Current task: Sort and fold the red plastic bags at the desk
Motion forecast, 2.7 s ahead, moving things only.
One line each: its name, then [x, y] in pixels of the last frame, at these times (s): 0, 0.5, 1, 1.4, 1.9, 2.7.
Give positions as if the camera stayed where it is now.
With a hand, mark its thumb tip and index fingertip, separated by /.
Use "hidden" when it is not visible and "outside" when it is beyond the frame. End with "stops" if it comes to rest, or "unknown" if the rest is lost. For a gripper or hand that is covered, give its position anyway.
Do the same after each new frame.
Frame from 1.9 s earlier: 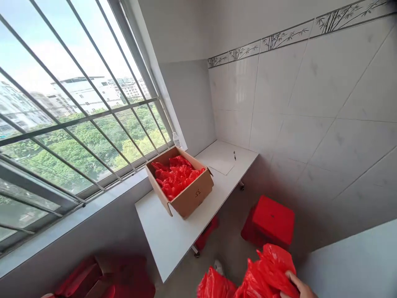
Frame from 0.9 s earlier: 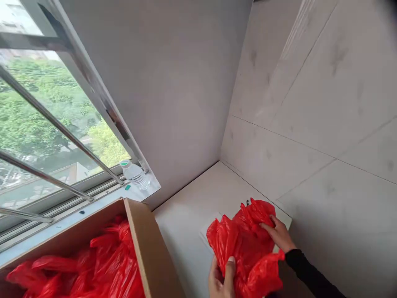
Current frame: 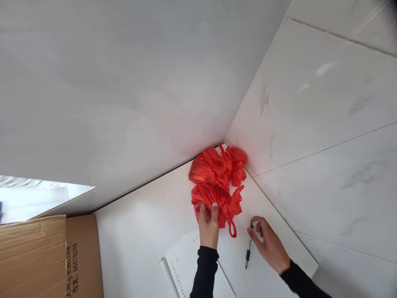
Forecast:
red plastic bag with small items inside: [214, 204] [219, 296] outside outside outside outside
left hand: [217, 203]/[215, 203] [223, 292]/[221, 285] outside outside outside outside
right hand: [251, 225]/[252, 217] [263, 242]/[262, 232] outside outside outside outside

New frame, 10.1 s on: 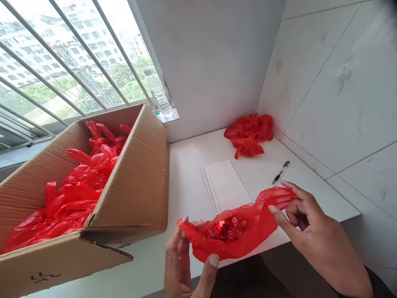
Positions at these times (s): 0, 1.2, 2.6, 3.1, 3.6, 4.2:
red plastic bag with small items inside: [234, 230] [191, 249] [214, 243] [231, 237] [230, 232] [223, 237]
right hand: [275, 210]/[282, 183] [213, 243]/[206, 248] [215, 265]/[207, 215] [236, 236]/[224, 223] [235, 226]/[227, 219] [232, 234]/[223, 241]

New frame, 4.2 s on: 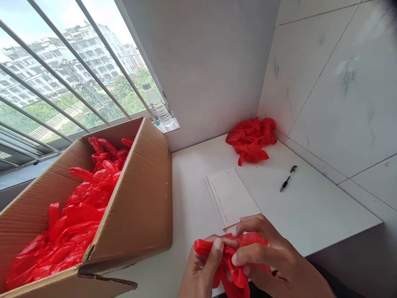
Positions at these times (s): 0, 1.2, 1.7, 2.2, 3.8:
red plastic bag with small items inside: [233, 265] [243, 266] [244, 267] [241, 266] [244, 251]
left hand: [221, 241]/[233, 251] [229, 255]/[236, 235] [229, 254]/[229, 232] [226, 254]/[228, 236] [212, 262]/[210, 258]
right hand: [244, 262]/[235, 271] [240, 240]/[233, 244] [244, 233]/[248, 245] [244, 238]/[238, 231] [272, 296]/[242, 286]

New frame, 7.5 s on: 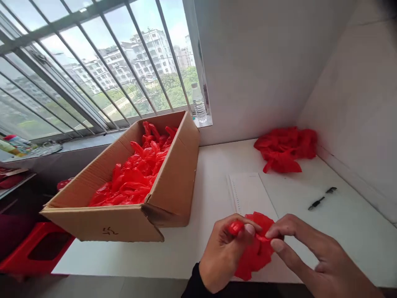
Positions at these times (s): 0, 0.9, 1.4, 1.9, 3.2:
red plastic bag with small items inside: [253, 246] [257, 244] [258, 245] [258, 252] [256, 249]
left hand: [258, 226]/[268, 238] [239, 239]/[248, 219] [238, 237]/[250, 230] [236, 236]/[245, 233] [221, 254]/[225, 264]

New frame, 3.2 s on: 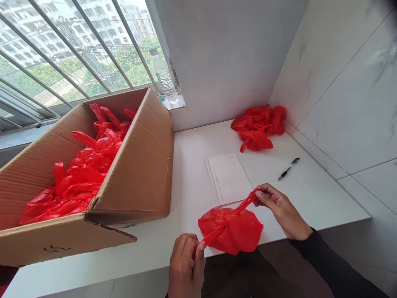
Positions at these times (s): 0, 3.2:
red plastic bag with small items inside: [231, 229] [236, 208]
right hand: [257, 191]/[254, 195] [247, 189]/[242, 195]

